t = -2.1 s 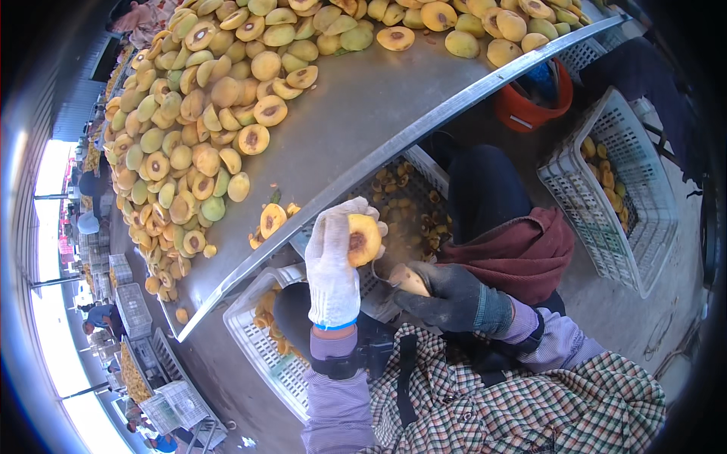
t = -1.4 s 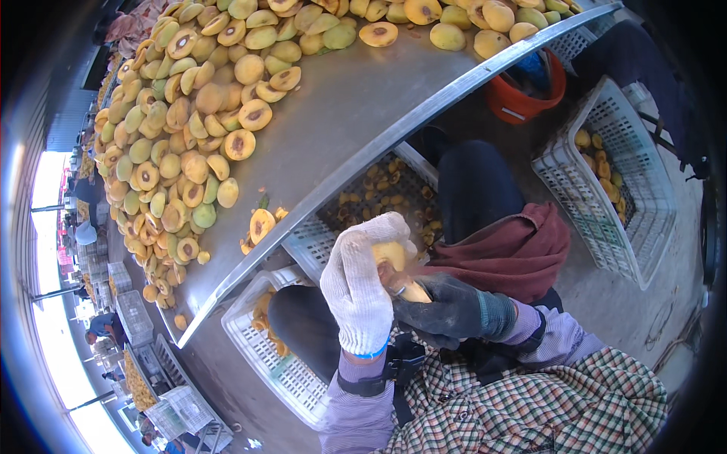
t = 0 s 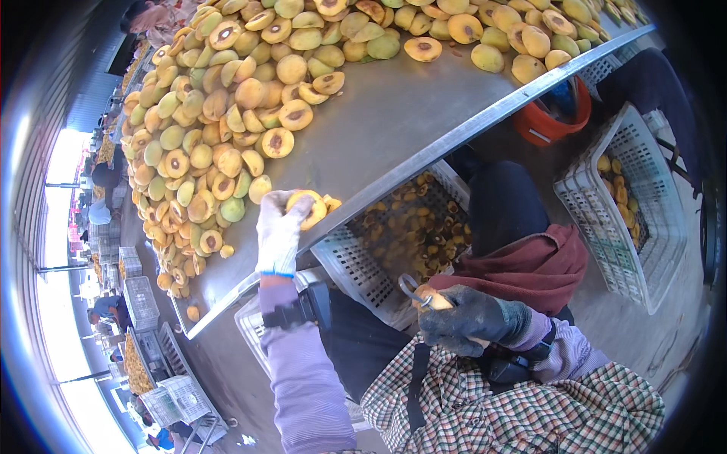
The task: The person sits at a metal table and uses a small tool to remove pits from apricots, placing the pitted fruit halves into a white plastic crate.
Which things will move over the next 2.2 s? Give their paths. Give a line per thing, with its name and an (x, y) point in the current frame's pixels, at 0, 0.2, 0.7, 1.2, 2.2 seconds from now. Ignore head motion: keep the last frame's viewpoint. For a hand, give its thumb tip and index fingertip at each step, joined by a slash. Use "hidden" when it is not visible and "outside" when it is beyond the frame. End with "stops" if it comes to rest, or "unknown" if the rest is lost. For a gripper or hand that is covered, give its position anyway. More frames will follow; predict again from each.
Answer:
pitting tool with wooden handle and metal loop: (425, 296) (429, 291) (431, 292) (438, 288) (450, 308)
yellow apricot half: (306, 209) (346, 230) (410, 274) (426, 265) (425, 270)
left hand: (305, 198)/(291, 194) (337, 202)/(338, 191) (374, 252)/(405, 230) (433, 240)/(431, 222) (371, 232)/(431, 226)
right hand: (420, 321)/(424, 335) (425, 320)/(420, 324) (420, 312)/(416, 309) (427, 301)/(433, 329) (460, 320)/(458, 340)

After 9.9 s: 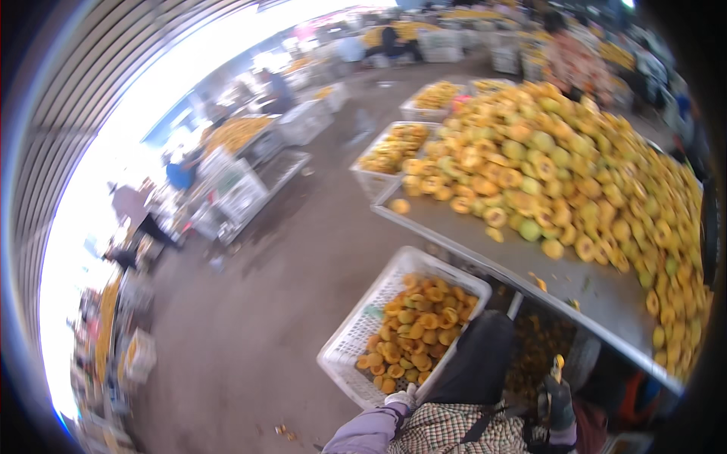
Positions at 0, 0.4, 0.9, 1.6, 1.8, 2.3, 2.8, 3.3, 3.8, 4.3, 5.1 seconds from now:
pitting tool with wooden handle and metal loop: (557, 372) (559, 375) (558, 382) (622, 323) (619, 325) (621, 323) (623, 326) (620, 326) (619, 321) stops
yellow apricot half: (585, 249) (585, 249) (585, 249) (585, 249) (585, 249) (563, 285) (567, 298) stops
round orange apricot half: hidden hidden hidden hidden (615, 214) (602, 293) (606, 316) stops
left hand: (421, 397)/(413, 391) (430, 365)/(425, 360) (568, 367)/(575, 357) (597, 248)/(597, 224) (603, 228)/(603, 202) (586, 259)/(580, 254) (572, 239)/(565, 219) (585, 221)/(580, 204) (580, 261)/(582, 256) (621, 273)/(620, 251) (596, 246)/(595, 232)
right hand: (548, 380)/(543, 390) (551, 383)/(543, 392) (548, 384)/(542, 379) (612, 318)/(614, 319) (611, 318)/(614, 318) (611, 321)/(615, 318) (616, 323)/(616, 323) (610, 322)/(614, 320) (612, 319)/(618, 316) stops

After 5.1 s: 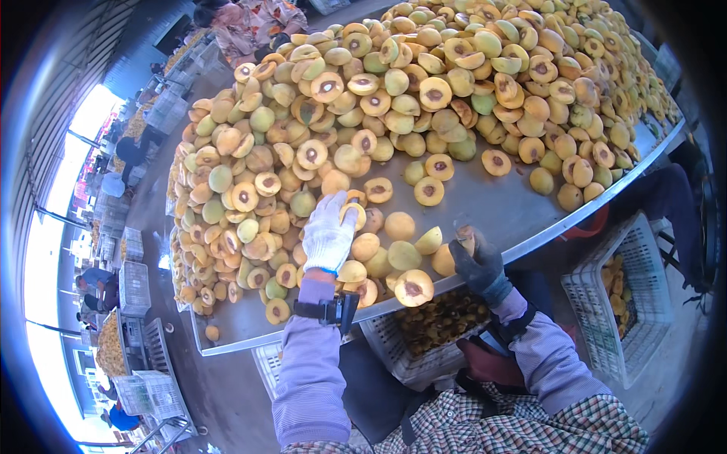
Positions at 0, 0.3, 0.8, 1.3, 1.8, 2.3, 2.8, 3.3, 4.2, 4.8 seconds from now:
pitting tool with wooden handle and metal loop: (466, 238) (474, 235) (488, 210) (478, 240) (462, 283) (433, 344) (436, 359) (427, 386) (409, 415) (437, 402)
yellow apricot half: (413, 288) (434, 281) (408, 295) (395, 365) (380, 379) (383, 378) (401, 371) (387, 378) (385, 398) hidden
left hand: (358, 210)/(347, 194) (439, 296)/(437, 260) (415, 320)/(403, 288) (403, 387)/(387, 361) (398, 404)/(348, 360) (386, 392)/(360, 360) (400, 384)/(386, 357) (352, 383)/(368, 353) (350, 416)/(375, 376) (418, 393)/(415, 370)
right hand: (453, 246)/(459, 234) (460, 245)/(462, 233) (474, 218)/(470, 216) (455, 257)/(448, 239) (418, 329)/(407, 305) (417, 358)/(408, 332) (416, 369)/(417, 354) (410, 405)/(409, 390) (398, 437)/(398, 411) (419, 418)/(422, 421)

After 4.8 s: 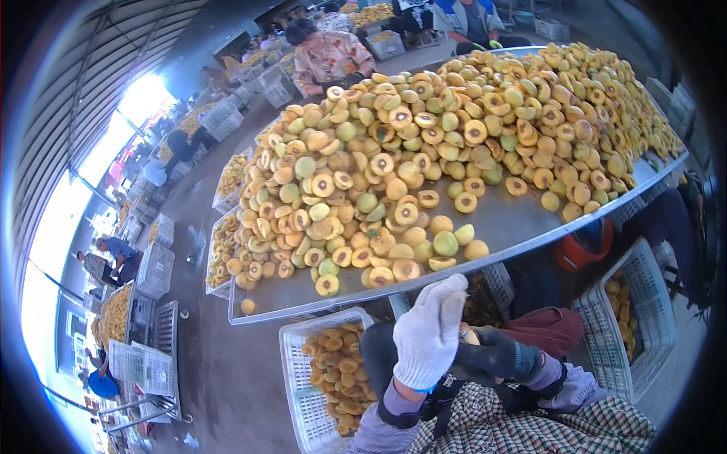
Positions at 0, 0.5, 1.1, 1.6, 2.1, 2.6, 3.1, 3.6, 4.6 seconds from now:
pitting tool with wooden handle and metal loop: (468, 336) (470, 336) (462, 340) (464, 342) (466, 343) (464, 330) (472, 317) (465, 322) (466, 314)
yellow apricot half: hidden hidden hidden (473, 321) (458, 310) hidden hidden hidden hidden
yellow apricot half: (401, 252) (401, 252) (401, 252) (401, 252) (401, 252) (401, 252) (407, 268) (415, 292) (425, 312)
left hand: (460, 299)/(457, 284) (479, 295)/(468, 292) (464, 298)/(463, 294) (476, 298)/(482, 300) (439, 280)/(469, 285) (398, 276)/(388, 261) (410, 246)/(397, 237) (427, 285)/(424, 272) (404, 302)/(420, 284)
right hand: (454, 349)/(453, 361) (465, 347)/(460, 367) (457, 349)/(466, 379) (464, 350)/(475, 368) (471, 353)/(477, 378) (465, 341)/(469, 361) (470, 334)/(473, 349) (459, 339)/(460, 344) (448, 336)/(456, 317)

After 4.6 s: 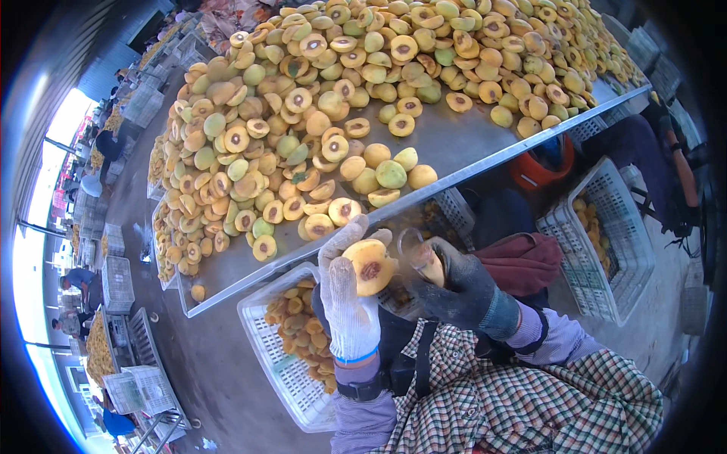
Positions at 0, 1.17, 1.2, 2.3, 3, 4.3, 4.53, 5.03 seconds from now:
pitting tool with wooden handle and metal loop: (423, 259) (412, 289) (411, 290) (436, 278) (440, 269) (449, 284) (446, 280) (429, 283)
yellow apricot half: (368, 267) (382, 273) (381, 274) (406, 251) (421, 238) (397, 268) hidden hidden
left hand: (338, 260)/(356, 231) (346, 280)/(357, 238) (349, 282)/(358, 239) (423, 245)/(426, 215) (438, 226)/(437, 207) (352, 246)/(380, 230) (295, 305)/(286, 297) (438, 268)/(441, 240)
right hand: (405, 290)/(411, 263) (400, 318)/(395, 291) (399, 319)/(394, 293) (428, 299)/(445, 324) (439, 284)/(457, 310) (451, 314)/(450, 331) (449, 306)/(452, 319) (423, 317)/(426, 317)

